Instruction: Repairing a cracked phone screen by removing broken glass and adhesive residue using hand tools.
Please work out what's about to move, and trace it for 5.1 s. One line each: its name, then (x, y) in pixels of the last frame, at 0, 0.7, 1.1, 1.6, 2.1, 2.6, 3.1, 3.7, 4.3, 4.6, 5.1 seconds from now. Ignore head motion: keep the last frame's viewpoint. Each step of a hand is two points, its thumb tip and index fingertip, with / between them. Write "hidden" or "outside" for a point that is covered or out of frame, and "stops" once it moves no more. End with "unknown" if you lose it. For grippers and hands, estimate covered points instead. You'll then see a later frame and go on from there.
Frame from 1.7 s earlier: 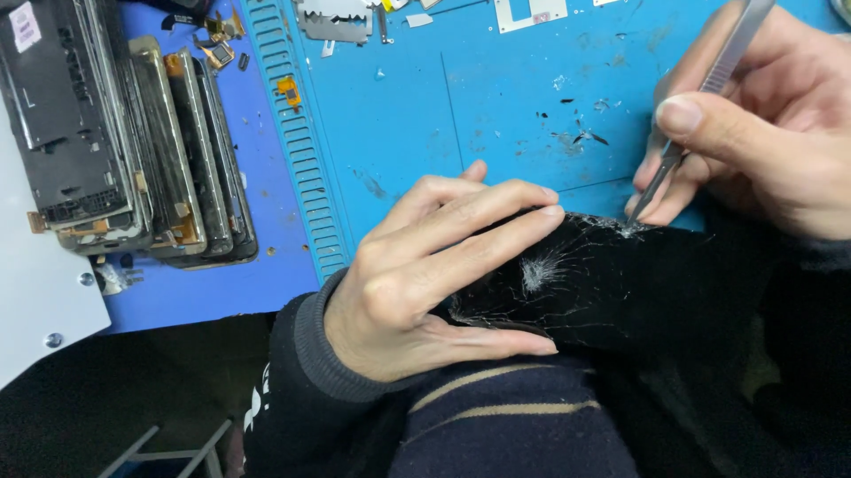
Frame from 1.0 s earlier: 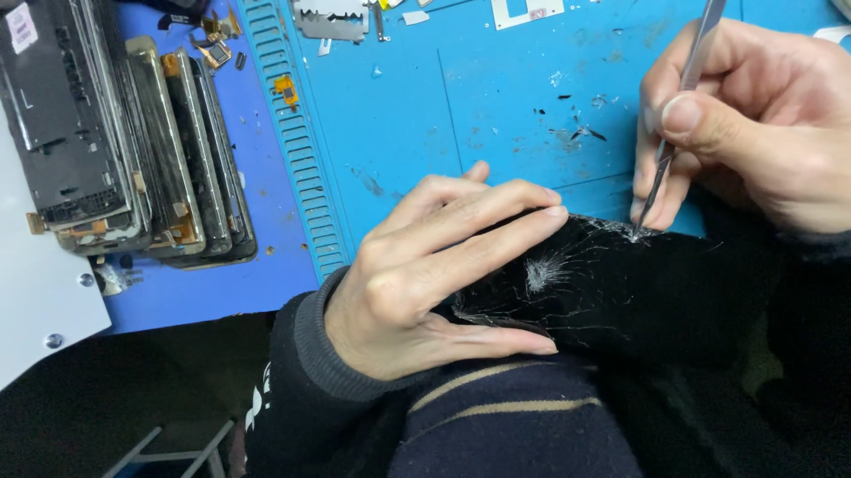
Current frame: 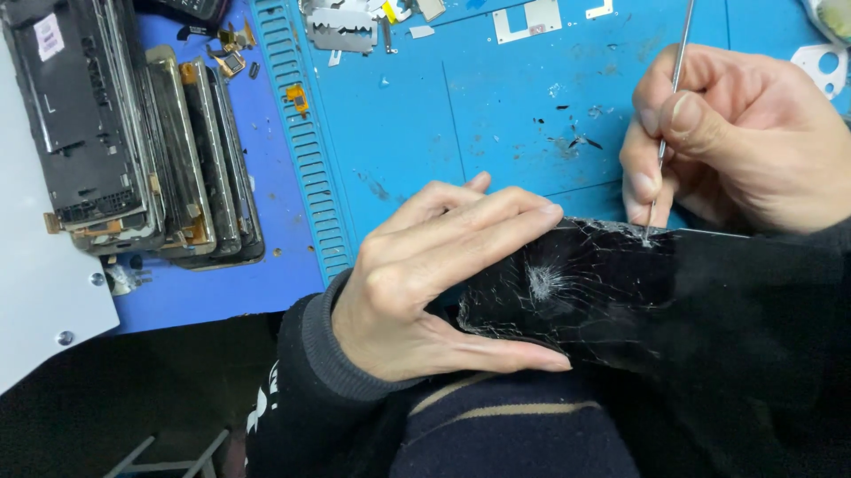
cracked black phone screen: (632, 303) (593, 290) (577, 278) (597, 307) (595, 293) (592, 287) (594, 272) (617, 275) (609, 273) (608, 279) (611, 299)
metal tweezers: (673, 101) (746, 96) (769, 145) (745, 259) (692, 237) (769, 225) outside (775, 81) (814, 108) (810, 106) (704, 165)
left hand: (557, 357)/(549, 211) (551, 355)/(555, 221) (545, 346)/(545, 220) (541, 363)/(538, 234) (535, 352)/(531, 220) (535, 348)/(531, 216) (548, 342)/(541, 206) (569, 351)/(558, 207) (569, 354)/(560, 210) (569, 356)/(563, 215) (564, 368)/(569, 236)
right hand: (671, 97)/(648, 125) (751, 78)/(718, 76) (688, 132)/(704, 121) (673, 172)/(642, 138) (653, 177)/(631, 142) (660, 174)/(642, 137) (795, 78)/(781, 84) (714, 108)/(722, 75) (749, 111)/(734, 109) (743, 120)/(778, 88) (695, 151)/(719, 135)

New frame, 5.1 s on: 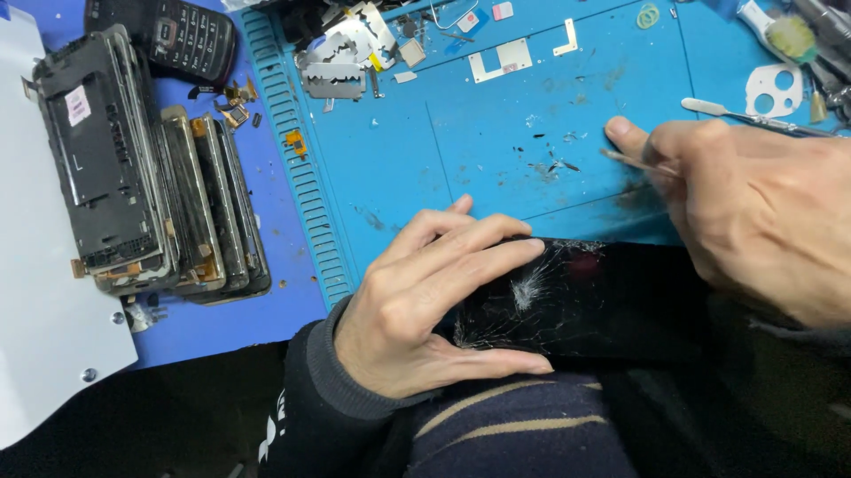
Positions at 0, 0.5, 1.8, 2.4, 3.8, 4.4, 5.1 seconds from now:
cracked black phone screen: (578, 299) (573, 294) (572, 279) (567, 279) (620, 322) (627, 296) (623, 299)
metal tweezers: (665, 173) (781, 126) (657, 116) (645, 121) (624, 97) (613, 72) (608, 78)
left hand: (543, 367)/(535, 244) (540, 366)/(524, 236) (539, 353)/(515, 215) (535, 346)/(519, 218) (536, 377)/(497, 233) (526, 373)/(490, 230) (530, 377)/(497, 239)
right hand: (655, 160)/(675, 144) (773, 88)/(727, 126) (637, 118)/(634, 112) (631, 127)/(631, 118) (621, 117)/(604, 128) (608, 93)/(590, 105) (605, 97)/(586, 111)

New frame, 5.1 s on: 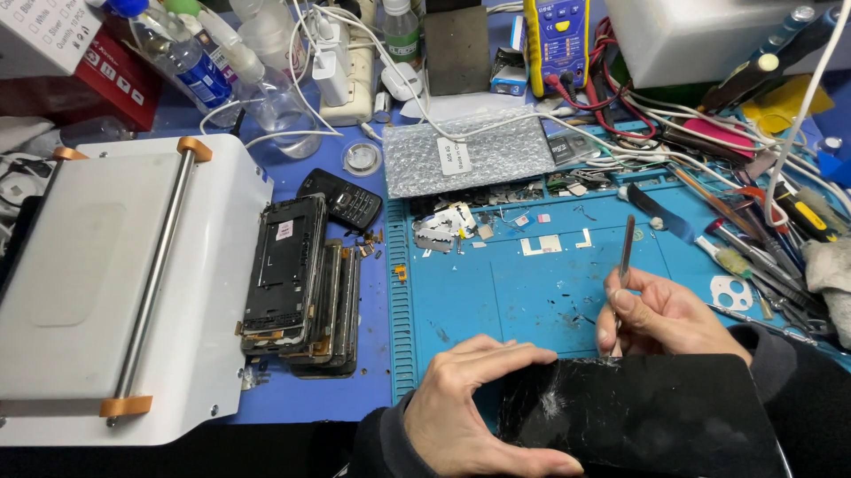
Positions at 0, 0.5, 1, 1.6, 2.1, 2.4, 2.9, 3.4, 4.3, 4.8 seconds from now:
cracked black phone screen: (628, 416) (634, 416) (611, 405) (604, 399) (597, 390) stops
metal tweezers: (622, 284) (623, 282) (635, 295) (652, 314) (650, 318) (648, 323) (650, 325) (650, 322) (653, 317) (676, 353)
left hand: (563, 467)/(544, 364) (564, 469)/(544, 366) (564, 457)/(541, 349) (576, 454)/(555, 352) (569, 441)/(557, 348) (566, 440)/(557, 349) (571, 448)/(556, 350) stops
right hand: (620, 295)/(609, 302) (621, 292)/(609, 299) (629, 300)/(623, 306) (642, 306)/(641, 310) (639, 312)/(641, 325) (636, 315)/(638, 323) (640, 316)/(643, 318) (637, 315)/(641, 319) (639, 309)/(637, 302) unknown

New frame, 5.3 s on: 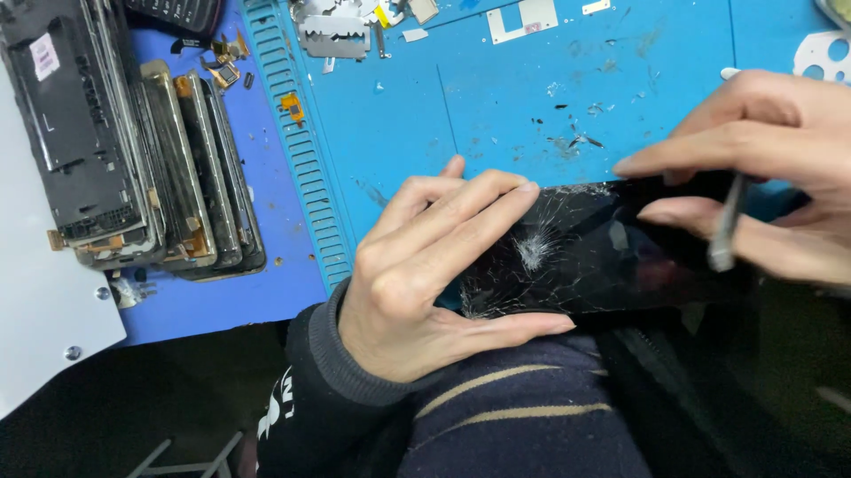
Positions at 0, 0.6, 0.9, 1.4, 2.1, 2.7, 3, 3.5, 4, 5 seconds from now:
cracked black phone screen: (601, 248) (590, 248) (584, 246) (565, 246) (587, 259) (589, 261) (590, 260) (600, 241) (607, 244) (582, 215)
metal tweezers: (731, 206) (654, 210) (634, 230) (618, 206) (623, 137) (611, 142) (614, 138) outside (740, 59) (722, 107)
left hand: (561, 323)/(530, 188) (555, 314)/(528, 188) (544, 319)/(516, 183) (532, 318)/(493, 183) (542, 336)/(519, 215) (548, 334)/(523, 206) (546, 332)/(521, 203) (540, 317)/(502, 180) (556, 324)/(514, 181) (549, 294)/(524, 164)
right hand: (656, 219)/(630, 168) (612, 207)/(599, 173) (609, 205)/(597, 161) (598, 199)/(579, 155) (603, 142)/(568, 93) (604, 146)/(583, 111) (600, 157)/(594, 108) (786, 30)/(698, 20) (726, 54)/(737, 15) (689, 117)/(687, 91)

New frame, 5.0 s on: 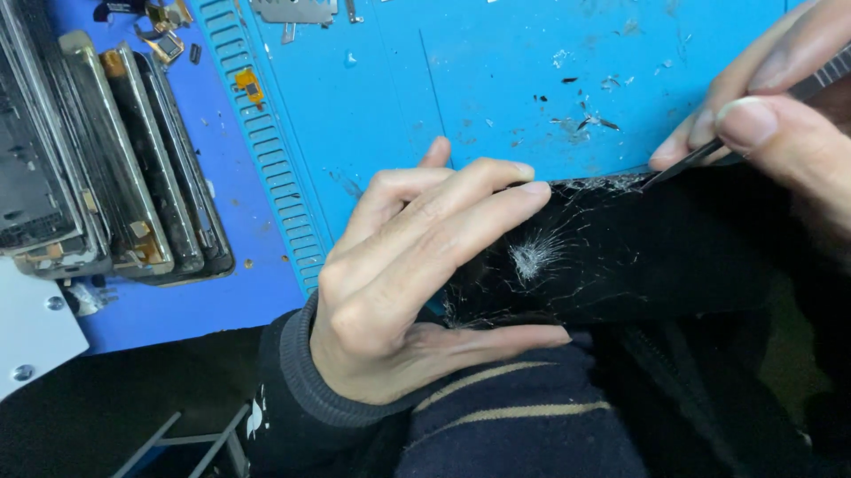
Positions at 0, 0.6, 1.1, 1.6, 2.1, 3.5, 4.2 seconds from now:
cracked black phone screen: (605, 250) (605, 251) (591, 253) (586, 255) (598, 272) (589, 258) (594, 259)
metal tweezers: (785, 101) (783, 145) (775, 199) (785, 175) (783, 140) (654, 362) (655, 368)
left hand: (558, 335)/(534, 185) (557, 335)/(528, 191) (553, 328)/(528, 197) (554, 328)/(529, 221) (557, 343)/(534, 235) (561, 329)/(528, 216) (559, 327)/(536, 220)
right hand: (739, 113)/(741, 78) (751, 134)/(743, 138) (741, 178)/(772, 159) (737, 162)/(740, 158) (746, 134)/(752, 104) (628, 275)/(608, 274) (628, 274)/(608, 284)

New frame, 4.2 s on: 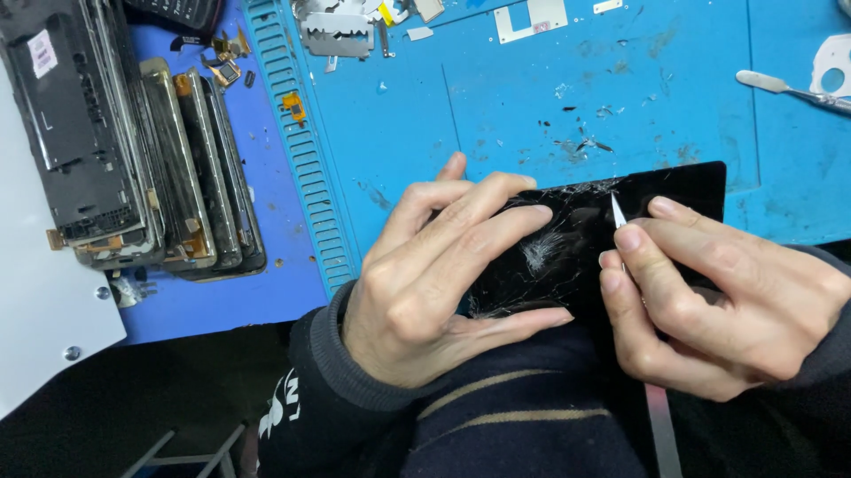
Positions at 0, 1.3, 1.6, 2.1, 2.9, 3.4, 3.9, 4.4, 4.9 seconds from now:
metal tweezers: (648, 345) (740, 335) (716, 334) (652, 340) (652, 333) (701, 324) (793, 170) (745, 214) (742, 220)
left hand: (560, 309)/(540, 206) (557, 311)/(539, 200) (559, 310)/(541, 199) (562, 314)/(543, 200) (558, 312)/(542, 201) (554, 319)/(541, 198) (558, 320)/(537, 197) (547, 307)/(540, 190) (538, 305)/(543, 192)
right hand: (622, 263)/(604, 270) (688, 297)/(678, 274) (666, 278)/(655, 259) (628, 262)/(614, 257) (632, 260)/(637, 269) (688, 235)/(677, 266) (757, 177)/(741, 163) (695, 212)/(710, 203) (696, 222)/(712, 192)

